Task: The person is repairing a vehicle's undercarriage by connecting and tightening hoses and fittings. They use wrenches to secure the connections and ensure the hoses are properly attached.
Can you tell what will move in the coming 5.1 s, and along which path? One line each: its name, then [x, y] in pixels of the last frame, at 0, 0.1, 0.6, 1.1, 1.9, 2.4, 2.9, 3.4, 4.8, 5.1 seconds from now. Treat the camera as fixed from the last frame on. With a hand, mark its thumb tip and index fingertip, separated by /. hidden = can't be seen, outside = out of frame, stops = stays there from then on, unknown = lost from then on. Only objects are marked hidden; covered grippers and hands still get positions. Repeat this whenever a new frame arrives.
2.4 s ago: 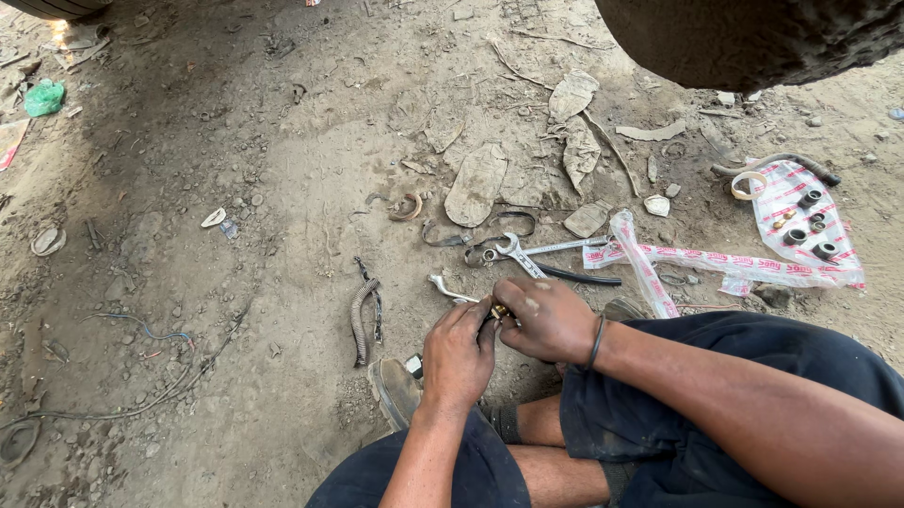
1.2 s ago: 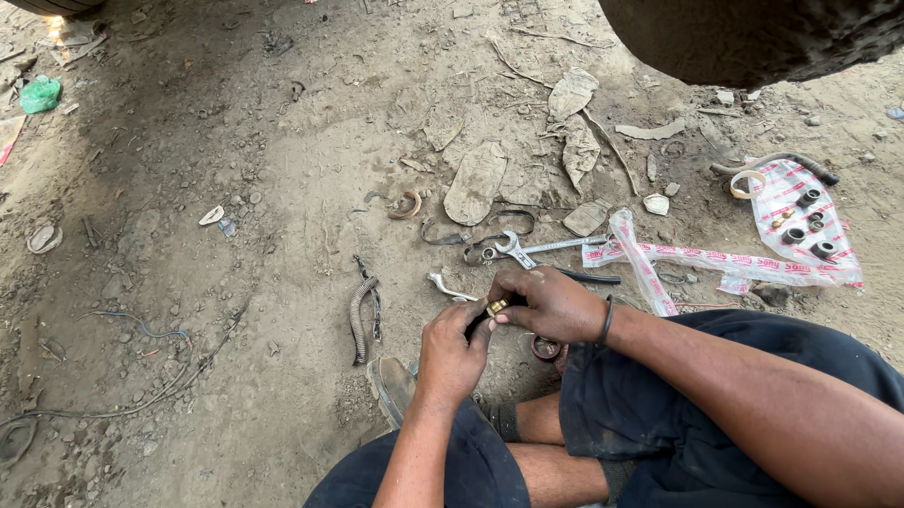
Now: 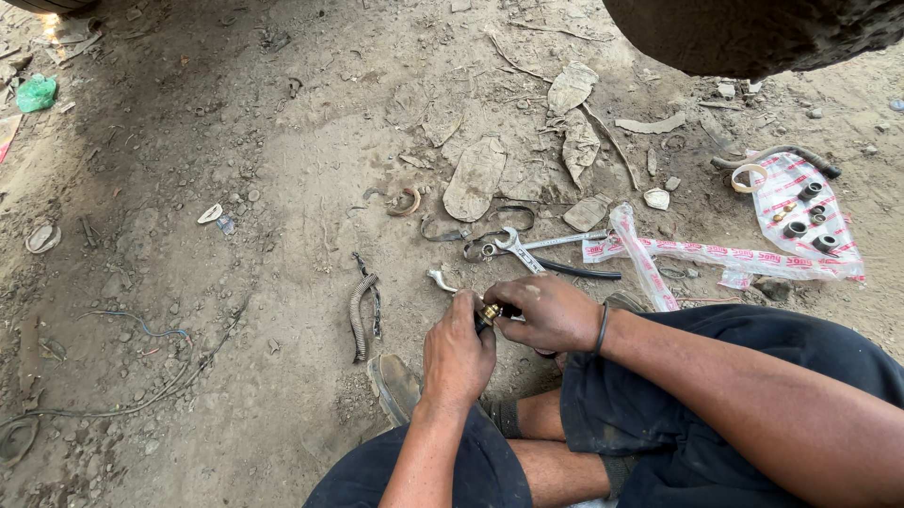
short black hose with brass fitting: [483, 319] [483, 319] [497, 329] [500, 329] [478, 323] [487, 326] [502, 340] [503, 334] [482, 354] [484, 352]
left hand: [480, 329]/[473, 306] [482, 330]/[475, 306] [486, 336]/[484, 320] [485, 334]/[487, 319] [493, 316]/[490, 313] [492, 320]/[484, 319] [504, 327]/[491, 331] [505, 316]/[492, 328] [487, 310]/[483, 312] [491, 311]/[485, 316]
right hand: [500, 325]/[488, 300] [502, 327]/[492, 301] [507, 338]/[513, 322] [508, 331]/[516, 320] [505, 321]/[508, 308] [507, 337]/[508, 321] [512, 343]/[513, 322] [515, 344]/[512, 323] [506, 325]/[511, 309] [507, 322]/[510, 309]

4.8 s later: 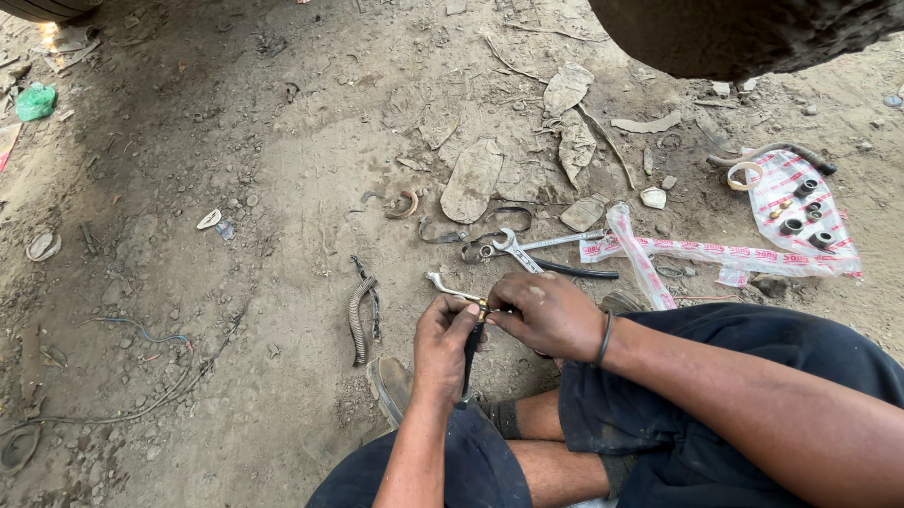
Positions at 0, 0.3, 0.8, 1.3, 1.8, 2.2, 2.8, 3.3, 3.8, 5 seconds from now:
short black hose with brass fitting: [470, 350] [472, 348] [481, 338] [482, 336] [487, 340] [464, 347] [454, 378] [465, 371] [462, 378] [495, 370]
old black rubber O-ring: [497, 310] hidden hidden hidden hidden [510, 289] hidden hidden hidden hidden
left hand: [475, 306]/[472, 309] [479, 308]/[473, 312] [489, 310]/[483, 315] [482, 311]/[475, 319] [490, 313]/[483, 321] [473, 325]/[473, 323] [460, 329]/[468, 325] [457, 327]/[469, 324] [462, 332]/[471, 329] [506, 354]/[512, 322]
right hand: [493, 321]/[498, 305] [495, 318]/[498, 305] [501, 321]/[507, 309] [493, 322]/[500, 311] [501, 322]/[506, 309] [517, 287]/[521, 284] [564, 230]/[559, 235] [820, 282]/[809, 288] outside/[876, 285] [565, 314]/[567, 307]

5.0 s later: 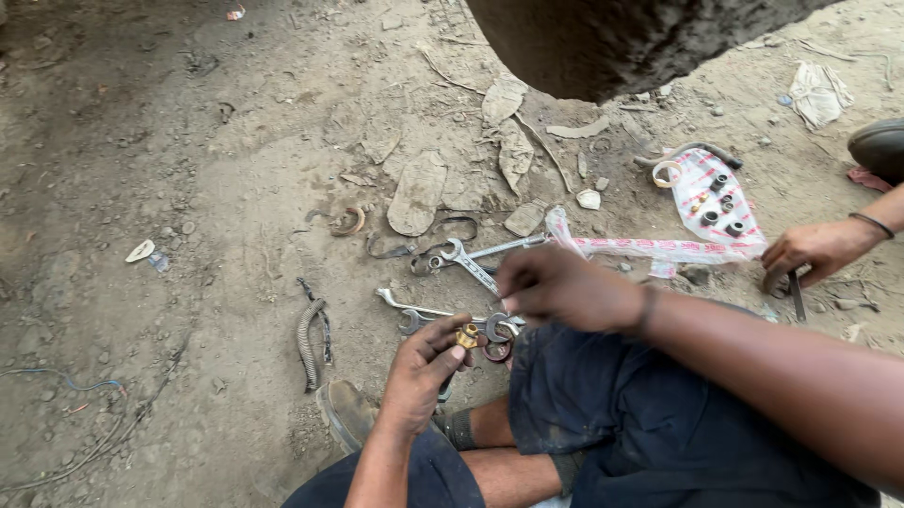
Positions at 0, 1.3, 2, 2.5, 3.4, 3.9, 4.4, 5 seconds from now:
short black hose with brass fitting: [453, 367] [450, 373] [446, 378] [448, 396] [444, 400] [441, 410] [433, 380] [436, 361]
small black sealing ring: hidden hidden [458, 341] [456, 355] [451, 360] [451, 374] [443, 358] [450, 345]
left hand: [463, 350]/[467, 319] [455, 332]/[470, 334] [436, 349]/[457, 340] [433, 357]/[441, 351] [429, 365]/[439, 346] [427, 379]/[440, 356] [427, 363]/[425, 351] [445, 353]/[443, 331]
right hand: [512, 305]/[514, 298] [472, 337]/[464, 319] [463, 355]/[453, 334] [463, 362]/[456, 351] [458, 368]/[449, 355] [464, 378]/[447, 365] [450, 365]/[449, 357] [456, 345]/[459, 348]

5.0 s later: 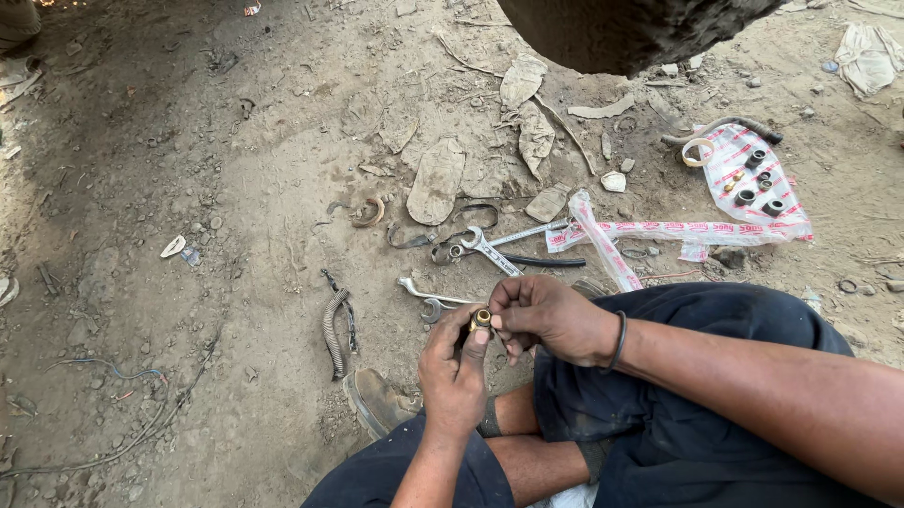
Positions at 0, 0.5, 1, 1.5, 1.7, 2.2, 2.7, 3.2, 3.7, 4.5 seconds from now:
short black hose with brass fitting: [475, 334] [478, 324] [505, 355] [477, 378] [481, 383] [481, 384] [490, 384] [491, 376] [488, 370] [481, 334]
left hand: [484, 326]/[480, 306] [476, 326]/[477, 302] [492, 343]/[502, 333] [459, 317]/[469, 316] [458, 313]/[473, 312] [458, 310]/[474, 317] [460, 314]/[475, 316] [467, 318]/[475, 312] [467, 319]/[471, 311] [438, 310]/[458, 293]
right hand: [494, 319]/[496, 322] [491, 326]/[494, 327] [495, 312]/[500, 315] [489, 342]/[472, 315] [489, 334]/[484, 313] [489, 336]/[501, 327] [486, 342]/[502, 329] [489, 331]/[492, 313] [491, 330]/[499, 322] [483, 349]/[493, 344]

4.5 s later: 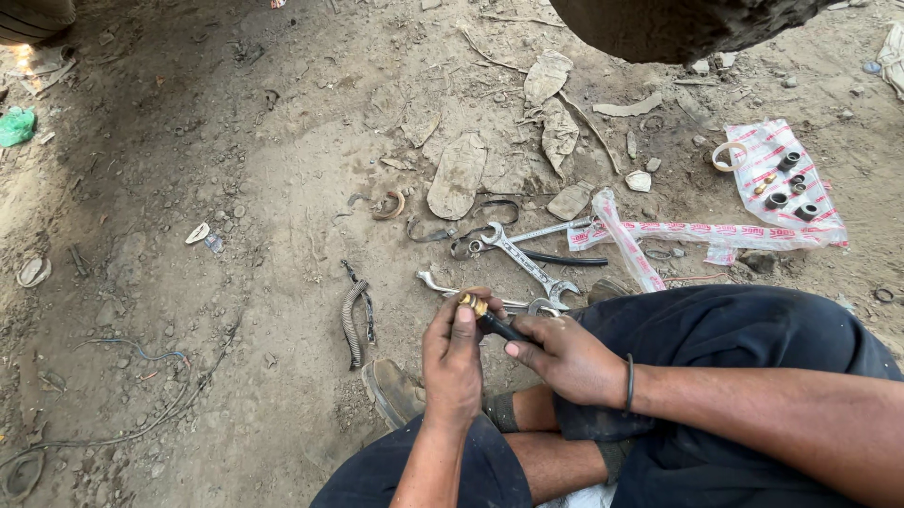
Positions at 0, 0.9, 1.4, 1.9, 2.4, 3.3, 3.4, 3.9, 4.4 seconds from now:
short black hose with brass fitting: [506, 332] [517, 301] [517, 299] [517, 304] [517, 304] [512, 327] [511, 334] [514, 339] [449, 116]
left hand: [464, 306]/[484, 289] [471, 323]/[466, 296] [493, 323]/[473, 286] [475, 327]/[471, 302] [487, 323]/[479, 301] [474, 324]/[479, 298] [474, 327]/[481, 301] [475, 327]/[497, 297] [443, 103]/[445, 78]
right hand: [507, 347]/[517, 343] [524, 316]/[527, 294] [530, 312]/[530, 288] [536, 316]/[534, 290] [535, 315]/[534, 288] [520, 339]/[516, 357] [520, 343]/[514, 362] [523, 341]/[513, 368] [447, 207]/[438, 205]

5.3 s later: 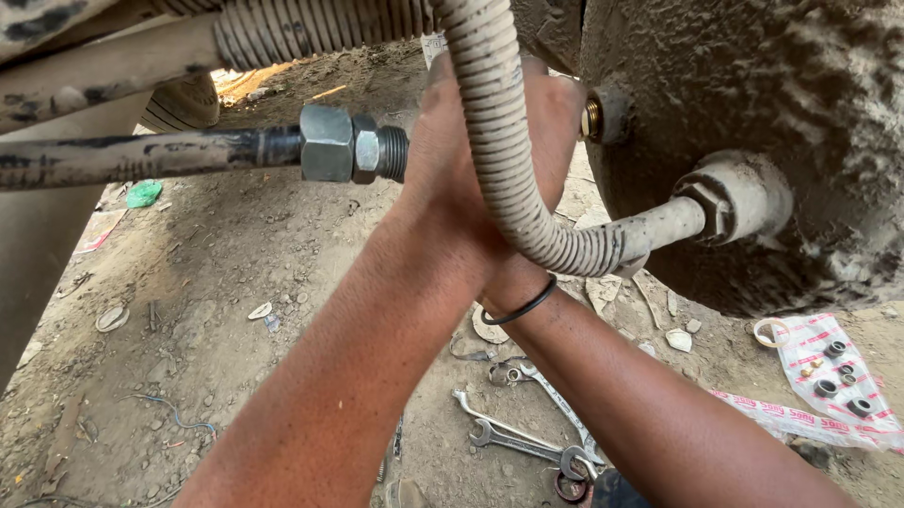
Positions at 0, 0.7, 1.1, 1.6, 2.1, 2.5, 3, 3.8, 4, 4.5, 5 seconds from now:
short black hose with brass fitting: [585, 119] [535, 130] [534, 131] [529, 129] [535, 129] [544, 126] [540, 125] [549, 125] [552, 124] [553, 123] [561, 118]
left hand: [529, 129]/[520, 143] [405, 106]/[408, 118] [398, 120]/[406, 110] [448, 145]/[442, 139] [463, 155]/[450, 184] [508, 129]/[478, 140] [510, 145]/[489, 124] [503, 118]/[481, 125] [514, 112]/[481, 80] [504, 117]/[475, 105] [512, 106]/[488, 104]
right hand: [463, 149]/[454, 119] [445, 138]/[428, 131] [473, 139]/[456, 153] [486, 138]/[462, 148] [505, 144]/[484, 139] [528, 131]/[490, 125] [523, 134]/[507, 123] [534, 120]/[506, 125] [537, 116]/[518, 124] [534, 111]/[512, 121] [544, 122]/[522, 116]

